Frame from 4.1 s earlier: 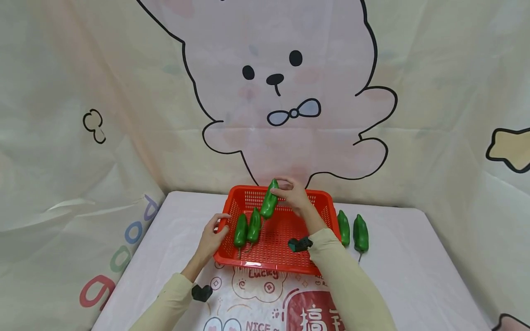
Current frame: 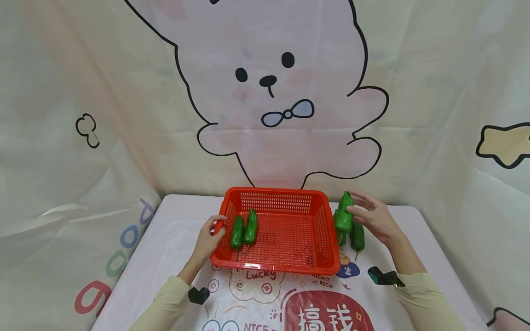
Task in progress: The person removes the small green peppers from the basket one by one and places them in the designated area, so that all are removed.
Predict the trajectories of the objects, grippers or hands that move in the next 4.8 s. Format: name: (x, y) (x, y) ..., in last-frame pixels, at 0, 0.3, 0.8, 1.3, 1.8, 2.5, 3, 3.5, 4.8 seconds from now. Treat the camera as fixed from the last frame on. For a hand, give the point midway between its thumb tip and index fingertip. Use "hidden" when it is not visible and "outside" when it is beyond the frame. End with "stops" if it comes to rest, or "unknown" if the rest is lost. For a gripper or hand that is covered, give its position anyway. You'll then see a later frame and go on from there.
small green pepper: (344, 213) (355, 216) (367, 225) (372, 228) (373, 233) stops
right hand: (353, 201) (363, 205) (375, 213) (379, 216) (377, 221) (376, 224) (383, 215) (377, 208) (339, 209)

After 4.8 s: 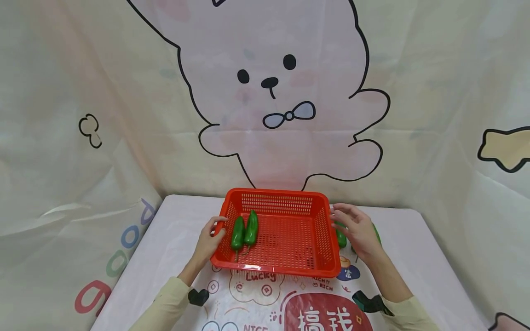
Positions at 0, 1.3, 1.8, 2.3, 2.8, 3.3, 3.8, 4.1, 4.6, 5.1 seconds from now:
right hand: (339, 211) (278, 190) (265, 190) (257, 201) (258, 211) (259, 215) (256, 216) (254, 217) stops

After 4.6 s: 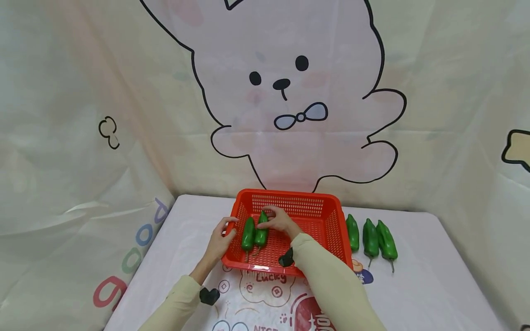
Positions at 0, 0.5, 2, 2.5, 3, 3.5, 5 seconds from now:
small green pepper: (262, 231) (262, 235) (271, 191) (290, 196) (313, 196) (333, 207) (383, 238)
right hand: (264, 219) (265, 222) (282, 174) (298, 176) (320, 178) (342, 188) (393, 226)

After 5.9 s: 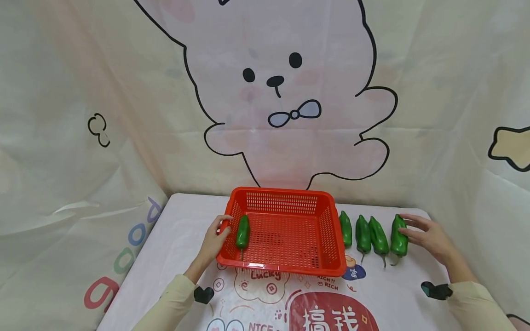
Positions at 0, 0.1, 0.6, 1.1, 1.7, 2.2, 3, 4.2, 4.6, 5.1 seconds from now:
right hand: (406, 225) (406, 226) (401, 227) (400, 228) (403, 222) (387, 209) (339, 199) (275, 199) (265, 206) (255, 211)

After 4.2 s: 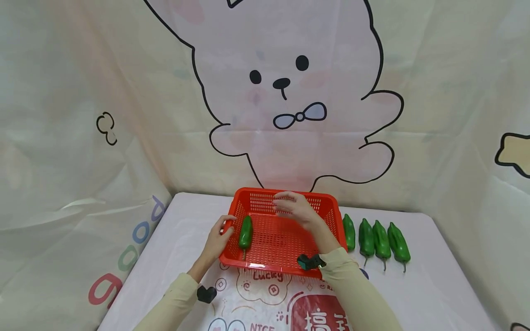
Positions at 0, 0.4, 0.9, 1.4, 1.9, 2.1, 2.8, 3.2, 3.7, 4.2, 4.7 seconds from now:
right hand: (279, 200) (268, 207) (258, 211) (256, 217) (251, 221) (250, 222) stops

